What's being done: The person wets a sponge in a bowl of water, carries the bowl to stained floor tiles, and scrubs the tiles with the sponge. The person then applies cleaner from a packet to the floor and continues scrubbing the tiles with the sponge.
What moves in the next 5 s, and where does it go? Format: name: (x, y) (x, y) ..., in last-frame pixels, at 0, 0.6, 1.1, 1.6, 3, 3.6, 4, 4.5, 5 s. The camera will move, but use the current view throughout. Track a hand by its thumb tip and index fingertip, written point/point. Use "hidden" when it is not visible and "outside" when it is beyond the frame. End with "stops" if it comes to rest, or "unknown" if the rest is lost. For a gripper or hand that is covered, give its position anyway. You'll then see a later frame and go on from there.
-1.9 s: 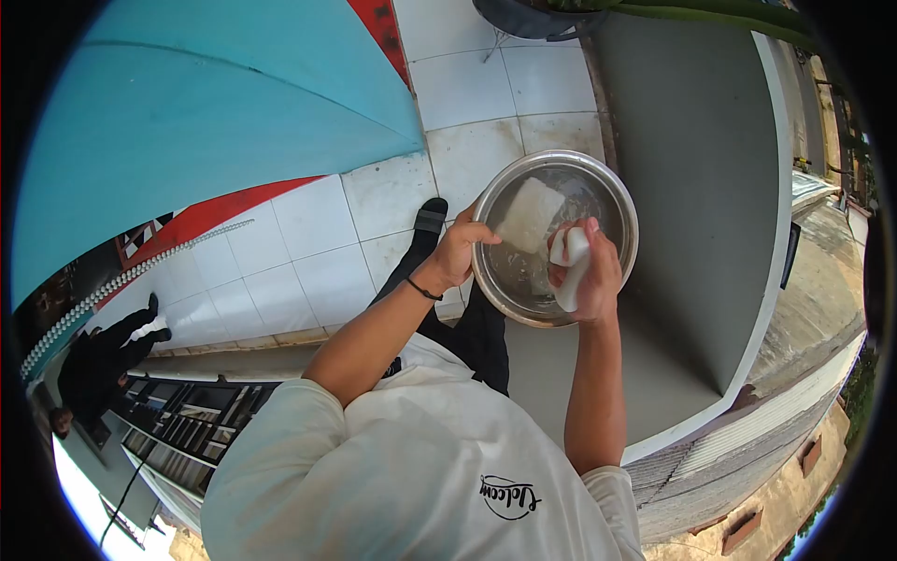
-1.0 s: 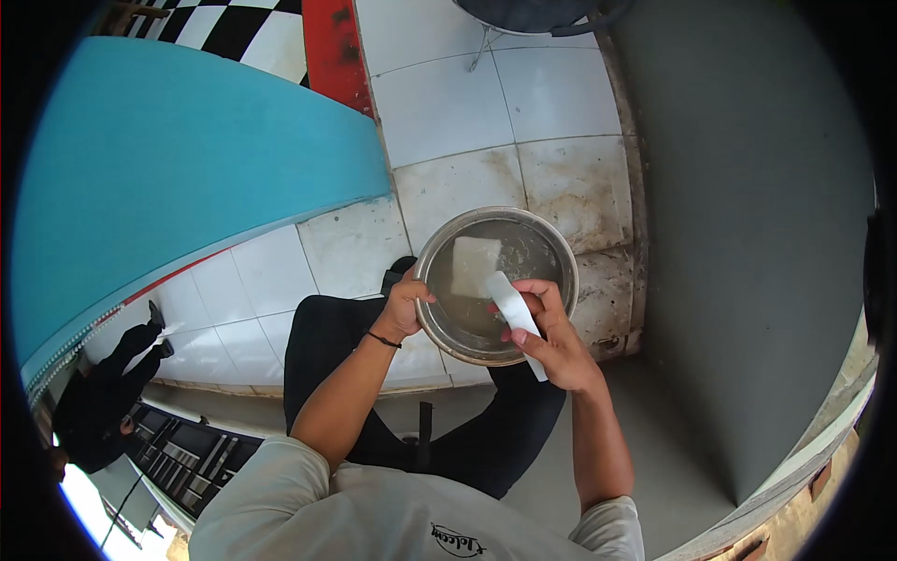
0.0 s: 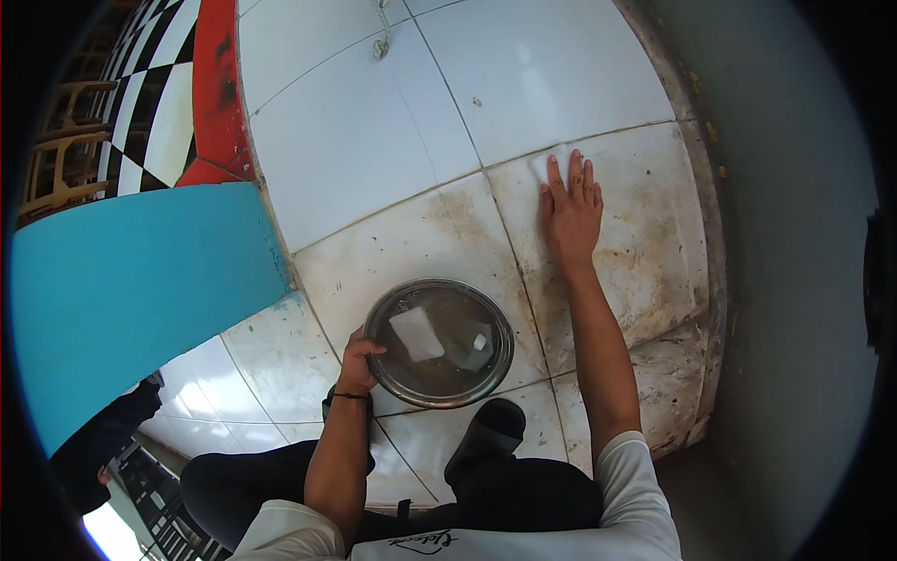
white rectangular sponge: (558, 180) (585, 159) (630, 154) (671, 156) (705, 298) (686, 252) (705, 330) (484, 361) (437, 340)
left hand: (379, 350)/(387, 320) (383, 216)/(334, 207) (417, 194)/(339, 198) (413, 192)/(337, 197) (406, 189)/(338, 197) (405, 187)/(337, 193) (394, 200)/(334, 191) (375, 251)/(356, 223) (394, 293)/(384, 268)
right hand: (544, 189)/(549, 162) (566, 171)/(573, 147) (613, 161)/(622, 137) (653, 159)/(664, 139) (695, 289)/(712, 284) (677, 260)/(696, 247) (697, 328)/(715, 322) (485, 371)/(484, 331) (446, 349)/(426, 315)

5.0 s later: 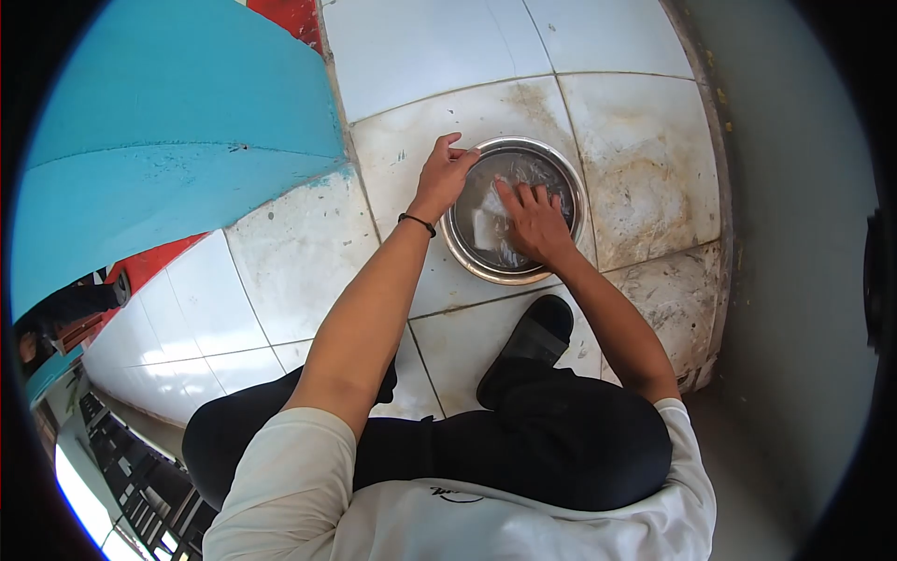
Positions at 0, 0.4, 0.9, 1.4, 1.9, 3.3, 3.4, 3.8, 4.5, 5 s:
white rectangular sponge: (507, 210) (533, 213) (524, 208) (496, 198) (520, 200) (555, 191) (591, 146) (633, 142) (621, 154) (680, 188)
left hand: (478, 151)/(458, 138) (475, 151)/(454, 134) (472, 151)/(453, 135) (470, 142)/(453, 135) (469, 136)/(453, 129) (452, 172)/(439, 182) (445, 176)/(435, 185) (376, 176)/(343, 171) (382, 188)/(343, 177) (382, 189)/(343, 176)
right hand: (513, 222)/(500, 182) (544, 191)/(519, 179) (520, 164)/(514, 201) (504, 219)/(489, 179) (522, 200)/(513, 167) (556, 191)/(548, 150) (583, 164)/(585, 130) (627, 150)/(635, 127) (616, 169)/(626, 144) (669, 192)/(684, 180)

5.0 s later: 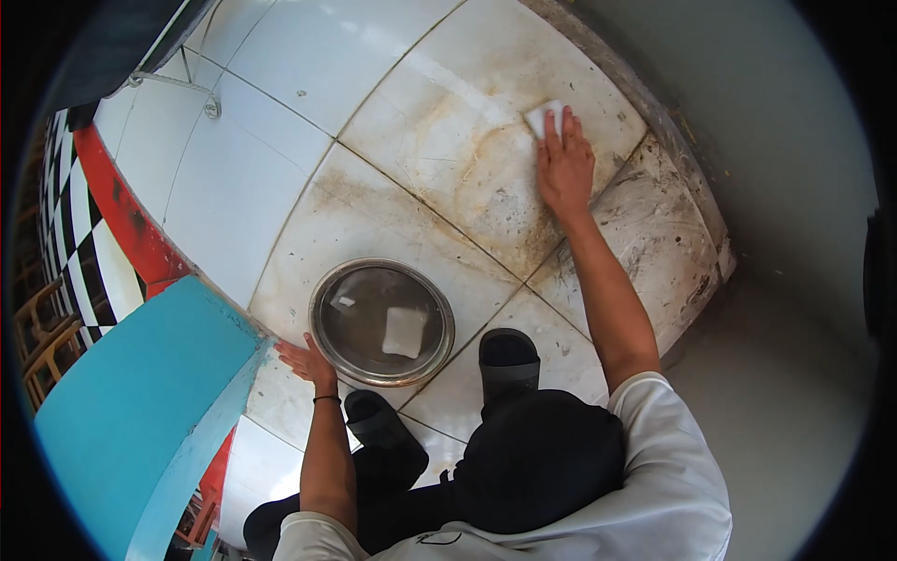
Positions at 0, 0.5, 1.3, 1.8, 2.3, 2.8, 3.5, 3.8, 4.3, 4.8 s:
white rectangular sponge: (551, 129) (581, 149) (557, 180) (552, 143) (491, 75) (504, 133) (355, 329) (360, 320) (361, 331) (372, 337)
left hand: (306, 333)/(277, 341) (304, 332)/(276, 340) (308, 335)/(275, 340) (307, 334)/(277, 341) (310, 333)/(280, 341) (264, 312)/(249, 309) (295, 315)/(291, 303) (319, 315)/(311, 304) (304, 301)/(298, 288) (308, 302)/(302, 290)
right hand: (541, 145)/(549, 115) (576, 165)/(577, 135) (558, 201)/(553, 170) (543, 160)/(549, 131) (492, 95)/(484, 67) (501, 150)/(505, 115) (380, 343)/(339, 322) (382, 329)/(340, 314) (349, 315)/(351, 321) (343, 326)/(375, 340)

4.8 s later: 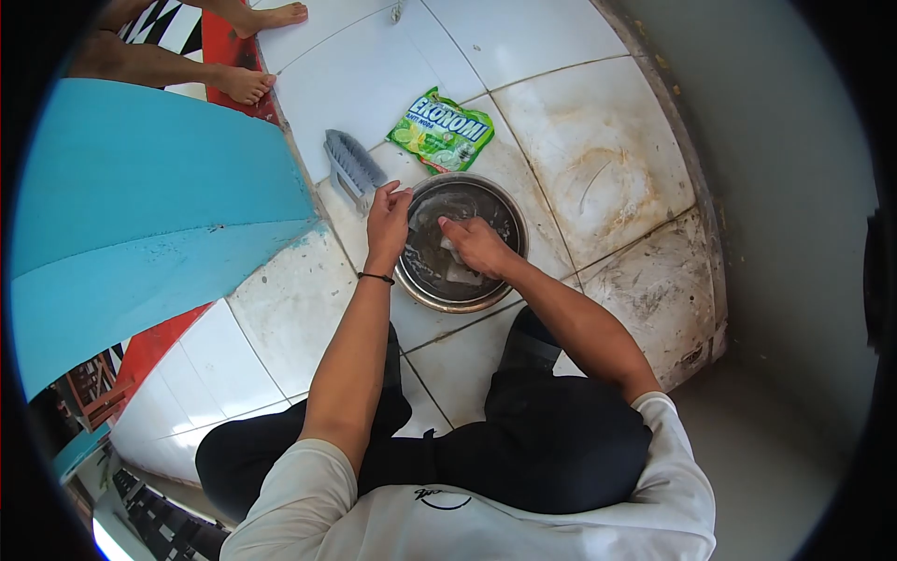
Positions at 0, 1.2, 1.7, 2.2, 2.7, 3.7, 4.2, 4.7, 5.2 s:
white rectangular sponge: (455, 244) (693, 184) (612, 220) (643, 201) (657, 169) (639, 126) (565, 222) (562, 200) (614, 111)
left hand: (408, 190)/(399, 184) (478, 169)/(472, 141) (450, 135)/(453, 85) (423, 154)/(431, 103) (440, 144)/(460, 97) (438, 146)/(438, 97) (476, 145)/(485, 88) (446, 169)/(452, 107) (385, 200)/(390, 141)
right hand: (441, 219)/(452, 252) (681, 185)/(690, 172) (612, 238)/(615, 211) (631, 213)/(642, 194) (653, 181)/(659, 161) (631, 138)/(640, 118) (561, 245)/(564, 213) (566, 219)/(560, 190) (604, 127)/(609, 105)

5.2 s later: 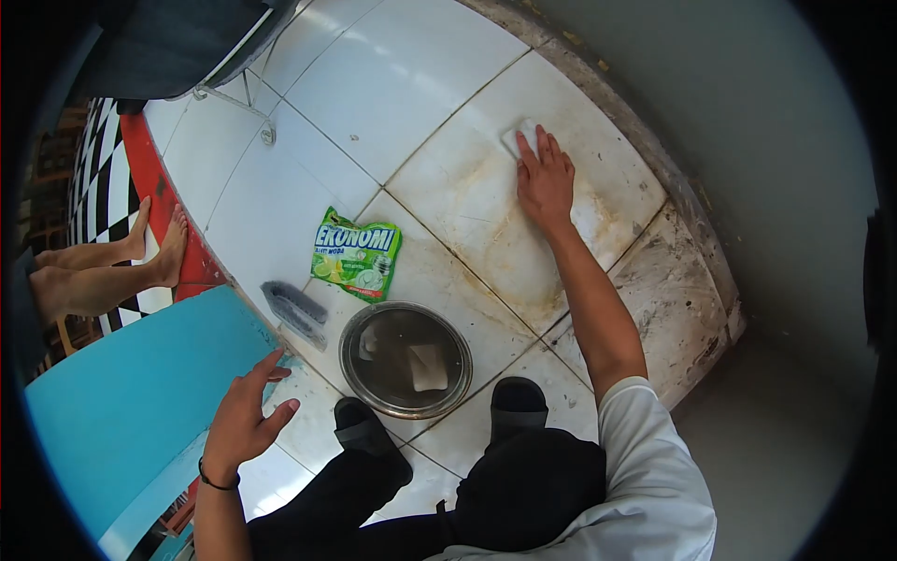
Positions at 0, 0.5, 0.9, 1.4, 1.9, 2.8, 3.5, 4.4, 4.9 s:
white rectangular sponge: (526, 144) (528, 104) (456, 225) (468, 211) (487, 225) (492, 183) (500, 282) (398, 361) (398, 361)
right hand: (520, 169)/(516, 140) (527, 121)/(524, 97) (454, 246)/(454, 215) (449, 240)/(466, 200) (466, 258)/(483, 213) (475, 200)/(480, 165) (491, 317)/(489, 282) (414, 331)/(411, 359) (624, 178)/(581, 213)

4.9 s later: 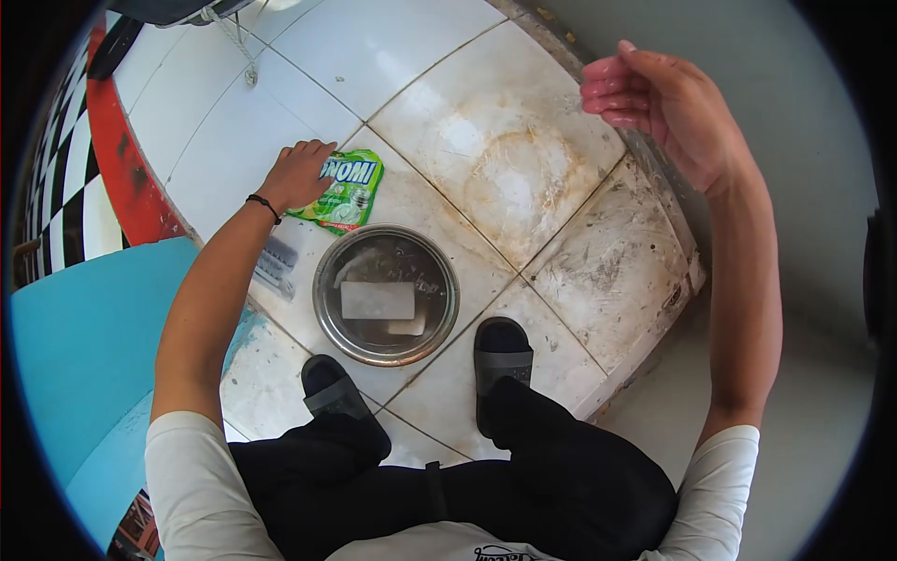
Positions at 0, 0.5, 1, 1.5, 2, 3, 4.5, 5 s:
green Ekonomi cleaner packet: (341, 191) (349, 194) (536, 219) (543, 253) (526, 230) (531, 218) stops
left hand: (326, 177)/(332, 143) (335, 173)/(330, 167) (533, 189)/(518, 185) (539, 269)/(531, 263) (515, 269)/(510, 234) (551, 242)/(518, 200) (540, 215)/(509, 187) (546, 213)/(512, 180)
right hand: (625, 43)/(594, 74) (579, 169)/(600, 144) (557, 258)/(542, 236) (569, 251)/(572, 246) (522, 273)/(515, 241) (522, 257)/(521, 216) (520, 225)/(514, 185) (515, 223)/(513, 189)

